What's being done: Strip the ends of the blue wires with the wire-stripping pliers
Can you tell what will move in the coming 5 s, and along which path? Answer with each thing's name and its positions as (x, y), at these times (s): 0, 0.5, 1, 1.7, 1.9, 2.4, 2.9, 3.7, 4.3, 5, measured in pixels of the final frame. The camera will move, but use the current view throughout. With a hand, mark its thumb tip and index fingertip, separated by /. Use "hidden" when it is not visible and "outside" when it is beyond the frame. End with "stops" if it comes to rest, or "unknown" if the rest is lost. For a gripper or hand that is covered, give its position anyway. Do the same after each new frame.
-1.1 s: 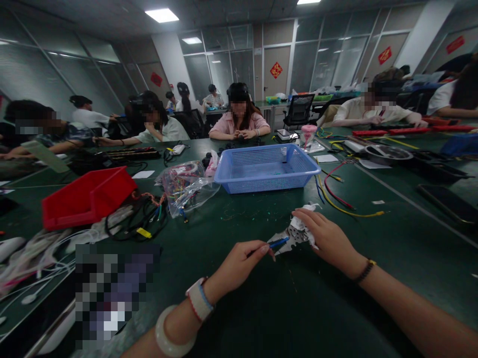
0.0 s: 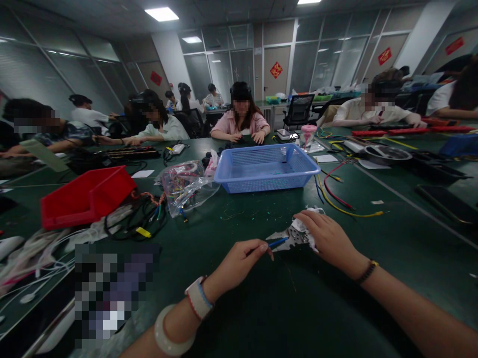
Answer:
blue wire with ring terminal: (272, 245) (273, 246) (272, 244) (269, 246) (269, 246) (263, 280) (269, 283) (271, 283) (271, 287) (272, 290)
left hand: (268, 245)/(273, 257) (268, 246)/(273, 259) (268, 247)/(272, 259) (269, 250)/(274, 262) (269, 250)/(274, 261) (279, 264)/(287, 273) (281, 273)/(289, 279) (285, 277)/(289, 277) (286, 281)/(290, 282) (286, 283)/(292, 282)
right hand: (308, 234)/(295, 217) (309, 236)/(295, 219) (305, 233)/(295, 221) (305, 232)/(298, 224) (307, 230)/(299, 225) (310, 227)/(296, 215) (314, 233)/(291, 215) (308, 238)/(287, 220) (303, 231)/(300, 232) (307, 233)/(289, 220)

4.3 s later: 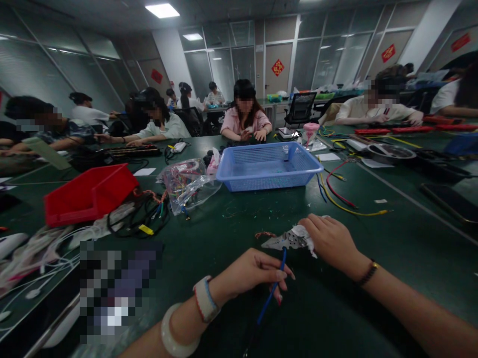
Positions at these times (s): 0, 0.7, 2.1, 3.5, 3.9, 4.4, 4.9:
right hand: (306, 230)/(303, 230) (310, 231)/(292, 219) (311, 231)/(295, 218) (312, 230)/(300, 223) (311, 236)/(293, 218) (309, 229)/(294, 219) (312, 232)/(300, 224)

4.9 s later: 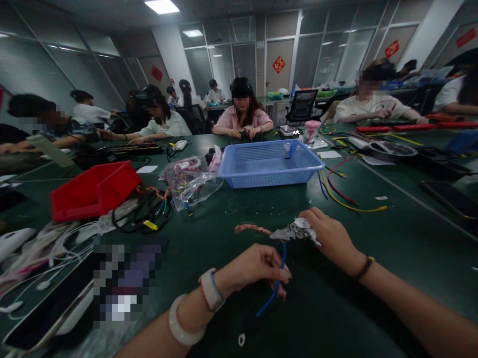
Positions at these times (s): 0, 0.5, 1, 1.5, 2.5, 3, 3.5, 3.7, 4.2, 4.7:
blue wire with ring terminal: (279, 278) (278, 262) (273, 255) (271, 253) (269, 249) (271, 236) (269, 241) (268, 240) (266, 243) (272, 239)
wire-stripping pliers with white-wrapped handles: (300, 230) (326, 167) (329, 150) (337, 147) (313, 152) (320, 213) (318, 215) (311, 213) (303, 210) (310, 224)
left hand: (291, 280)/(288, 275) (288, 265)/(284, 262) (282, 252)/(283, 251) (280, 248)/(282, 246) (278, 244)/(277, 244) (276, 243)/(272, 245) (276, 244)/(270, 243) (276, 241)/(269, 240) (277, 243)/(269, 240) (277, 243)/(285, 245)
right hand: (313, 228)/(301, 220) (336, 169)/(329, 162) (331, 142)/(327, 142) (338, 139)/(336, 141) (326, 151)/(319, 142) (318, 220)/(313, 222) (331, 218)/(318, 212) (331, 212)/(320, 204) (329, 210)/(314, 201) (311, 232)/(323, 240)

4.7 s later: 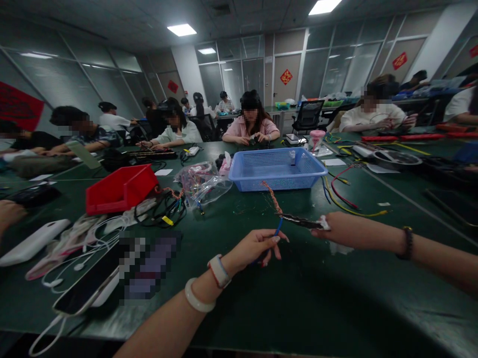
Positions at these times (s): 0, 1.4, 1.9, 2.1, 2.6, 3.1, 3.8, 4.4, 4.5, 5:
wire-stripping pliers with white-wrapped handles: (311, 224) hidden hidden (339, 259) (307, 214) (308, 211) (323, 208) (302, 224) stops
left hand: (281, 238)/(288, 241) (275, 235)/(278, 233) (271, 235)/(276, 233) (273, 239)/(279, 236) (270, 235)/(272, 238) (271, 238)/(272, 240) (271, 238)/(274, 240) stops

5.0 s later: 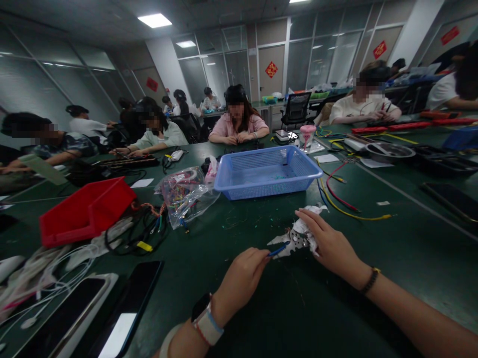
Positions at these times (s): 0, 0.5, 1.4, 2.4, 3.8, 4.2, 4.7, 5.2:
blue wire with ring terminal: (273, 254) (272, 254) (272, 254) (271, 253) (272, 258) (274, 256) (278, 264) (281, 289)
wire-stripping pliers with white-wrapped handles: (300, 237) (300, 237) (299, 241) (299, 244) (293, 236) (296, 238) (298, 239) (293, 244)
left hand: (266, 260)/(273, 258) (266, 258)/(272, 258) (265, 258)/(272, 260) (265, 258)/(272, 258) (275, 260)/(280, 265) (277, 261)/(281, 267) (280, 270)/(289, 272) (289, 292)/(295, 288)
right hand: (317, 242)/(297, 212) (317, 243)/(296, 214) (311, 242)/(293, 226) (309, 239)/(304, 234) (314, 239)/(293, 219) (314, 233)/(302, 229) (315, 233)/(300, 226) (314, 240)/(295, 229)

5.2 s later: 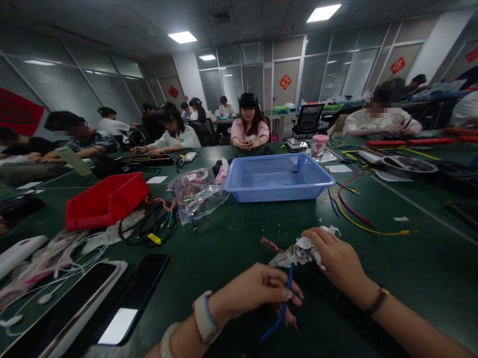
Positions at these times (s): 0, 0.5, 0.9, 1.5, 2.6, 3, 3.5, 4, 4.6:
blue wire with ring terminal: (288, 296) (286, 304) (285, 300) (286, 300) (284, 307) (284, 309) (285, 311) (283, 314) (284, 319)
left hand: (296, 301)/(303, 298) (296, 300)/(300, 294) (293, 299)/(298, 294) (294, 302)/(300, 297) (296, 307)/(303, 305) (296, 308)/(302, 306) (295, 312)/(302, 311) (295, 316)/(303, 315) (293, 321)/(303, 321)
right hand: (324, 251)/(304, 237) (321, 254)/(296, 231) (314, 247)/(297, 235) (313, 250)/(302, 245) (318, 254)/(296, 231) (316, 254)/(295, 234) (310, 247)/(300, 240) (310, 251)/(294, 236) (308, 252)/(296, 241)

